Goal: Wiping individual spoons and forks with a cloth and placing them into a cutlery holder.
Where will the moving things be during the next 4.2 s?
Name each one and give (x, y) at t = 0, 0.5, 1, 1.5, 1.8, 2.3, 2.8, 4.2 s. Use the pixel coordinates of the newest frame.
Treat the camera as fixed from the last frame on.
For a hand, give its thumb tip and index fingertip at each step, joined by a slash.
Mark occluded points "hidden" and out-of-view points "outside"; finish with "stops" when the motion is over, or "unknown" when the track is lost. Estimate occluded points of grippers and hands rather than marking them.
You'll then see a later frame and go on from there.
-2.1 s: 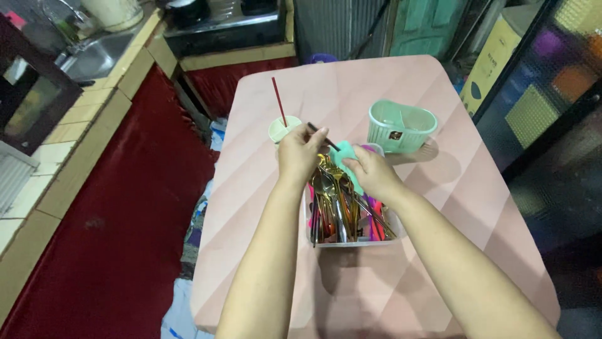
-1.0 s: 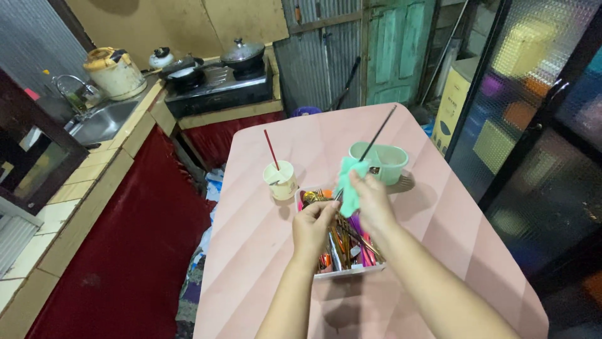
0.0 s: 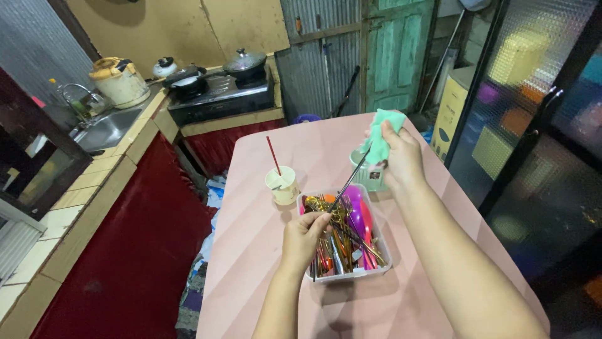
mint green cloth: (381, 135) (346, 174) (336, 177) (371, 141) (327, 190) (336, 209) (382, 177) (352, 173)
black chopstick: (358, 168) (352, 161) (343, 160) (351, 178) (331, 165) (323, 200) (321, 179) (354, 171)
left hand: (327, 215)/(329, 217) (325, 215)/(328, 219) (326, 211)/(321, 213) (329, 217)/(333, 222) (323, 212)/(330, 221) (297, 191)/(296, 177) (280, 198)/(277, 197) (327, 206)/(324, 216)
right hand: (385, 123)/(376, 124) (348, 164)/(345, 169) (341, 166)/(334, 170) (378, 129)/(368, 131) (333, 177)/(327, 183) (328, 206)/(328, 203) (377, 176)/(373, 178) (354, 168)/(351, 170)

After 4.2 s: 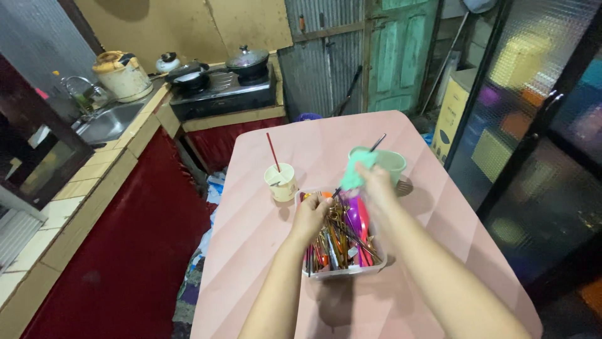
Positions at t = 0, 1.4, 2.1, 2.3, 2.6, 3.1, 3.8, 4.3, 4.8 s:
mint green cloth: (357, 168) (340, 182) (276, 138) (261, 133) (260, 138) (266, 149) (287, 140) (318, 135) (343, 173)
black chopstick: (358, 166) (343, 165) (283, 142) (272, 139) (271, 145) (273, 159) (270, 154) stops
left hand: (330, 200)/(327, 209) (325, 204)/(323, 203) (271, 159)/(275, 154) (261, 146)/(264, 143) (259, 149)/(262, 147) (262, 161)/(264, 160) (279, 153)/(269, 136) (309, 147)/(298, 127) (334, 184)/(321, 165)
right hand: (358, 163)/(355, 165) (339, 176)/(336, 179) (271, 138)/(273, 132) (259, 133)/(259, 128) (258, 140)/(258, 133) (265, 150)/(265, 147) (289, 143)/(292, 127) (319, 138)/(322, 122) (341, 174)/(341, 167)

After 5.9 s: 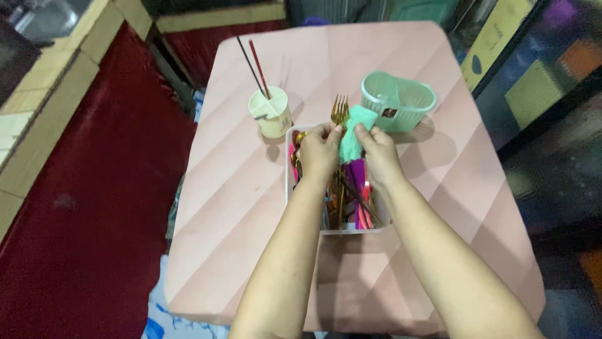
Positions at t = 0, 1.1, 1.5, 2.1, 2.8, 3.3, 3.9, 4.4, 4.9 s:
mint green cloth: (356, 132) (341, 118) (350, 108) (379, 96) (379, 98) (353, 111) (363, 97) (376, 97) (380, 91)
gold fork: (337, 132) (336, 136) (340, 127) (350, 128) (348, 130) (339, 123) (337, 121) (333, 118) (351, 124)
left hand: (340, 128)/(335, 131) (339, 135)/(341, 143) (343, 127)/(348, 125) (340, 136)/(348, 152) (344, 139)/(344, 137) (335, 129)/(334, 132) (331, 130)/(334, 136) (328, 126)/(328, 130) (347, 132)/(347, 135)
right hand: (359, 126)/(352, 127) (343, 130)/(341, 116) (354, 110)/(354, 95) (382, 85)/(375, 87) (375, 92)/(371, 90) (355, 122)/(349, 99) (370, 121)/(352, 94) (389, 93)/(391, 70) (379, 84)/(375, 83)

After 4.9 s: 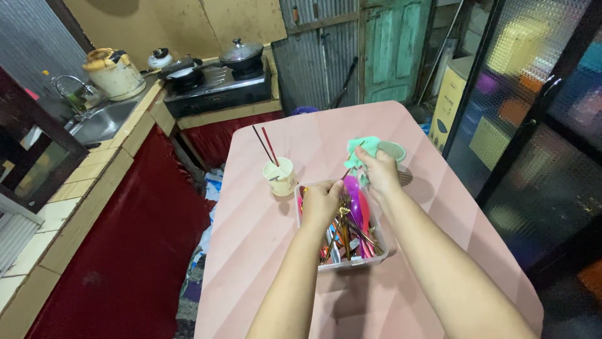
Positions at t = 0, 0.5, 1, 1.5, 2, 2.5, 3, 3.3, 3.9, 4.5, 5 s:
mint green cloth: (360, 152) (381, 138) (353, 164) (364, 150) (345, 160) (335, 179) (368, 168) (334, 167) (379, 155) (364, 168) (327, 171)
gold fork: (343, 177) (339, 176) (341, 170) (341, 171) (344, 153) (328, 168) (301, 156) (337, 156) (336, 170) (347, 168) (331, 172)
left hand: (341, 183)/(342, 186) (336, 179)/(336, 184) (338, 175)/(338, 178) (339, 175)/(340, 180) (338, 177)/(337, 180) (300, 153)/(297, 159) (258, 156)/(259, 162) (298, 171)/(302, 178) (305, 184)/(307, 187) (309, 185)/(311, 188) (301, 180)/(302, 180)
right hand: (359, 147)/(356, 146) (380, 133)/(378, 135) (351, 154)/(356, 151) (364, 140)/(371, 138) (348, 148)/(340, 150) (329, 173)/(325, 174) (367, 161)/(364, 167) (350, 157)/(338, 158) (385, 145)/(378, 143) (368, 157)/(364, 157) (335, 176)/(336, 169)

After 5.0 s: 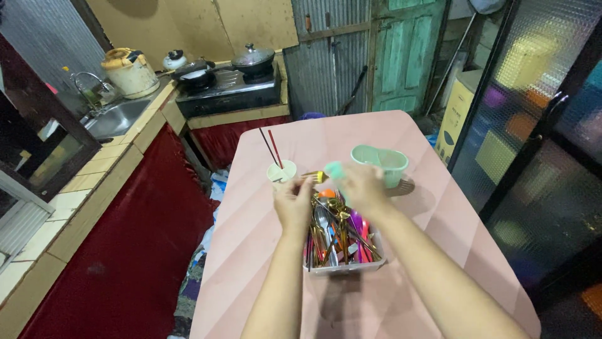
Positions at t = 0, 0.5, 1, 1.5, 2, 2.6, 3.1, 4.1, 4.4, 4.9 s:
mint green cloth: (335, 172) (359, 188) (319, 194) (346, 204) (302, 193) (264, 146) (250, 133) (257, 139) (261, 136) (274, 124)
gold fork: (339, 174) (314, 178) (317, 192) (300, 195) (298, 196) (265, 159) (248, 145) (258, 151) (264, 151) (264, 151)
left hand: (309, 180)/(310, 181) (279, 178)/(281, 179) (293, 187)/(293, 192) (267, 192)/(267, 195) (291, 194)/(290, 194) (251, 147)/(252, 146) (239, 132)/(242, 130) (254, 143)/(246, 132) (261, 147)/(247, 130) (271, 138)/(258, 118)
right hand: (342, 178)/(343, 172) (355, 184)/(359, 180) (318, 195)/(321, 189) (341, 202)/(340, 199) (300, 194)/(297, 182) (264, 151)/(263, 144) (250, 137)/(250, 130) (262, 147)/(259, 132) (265, 143)/(263, 129) (279, 133)/(276, 118)

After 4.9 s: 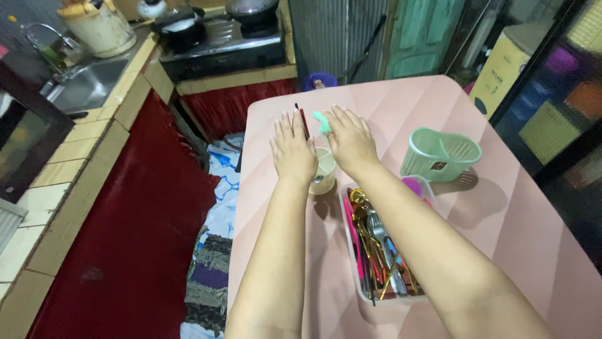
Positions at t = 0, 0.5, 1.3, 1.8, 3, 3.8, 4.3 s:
mint green cloth: (322, 121) (382, 125) (429, 214) (423, 232) (511, 216) (516, 184) (503, 200)
gold fork: hidden hidden hidden hidden (469, 249) (488, 233) (486, 230)
left hand: (312, 140)/(295, 110) (363, 148)/(346, 114) (420, 229)/(396, 207) (432, 268)/(415, 257) (468, 260)/(469, 258) (480, 265)/(479, 260) (484, 268)/(479, 261)
right hand: (329, 135)/(325, 111) (386, 139)/(387, 112) (433, 219)/(430, 194) (428, 246)/(424, 220) (519, 235)/(532, 207) (545, 178)/(513, 170) (525, 175)/(497, 177)

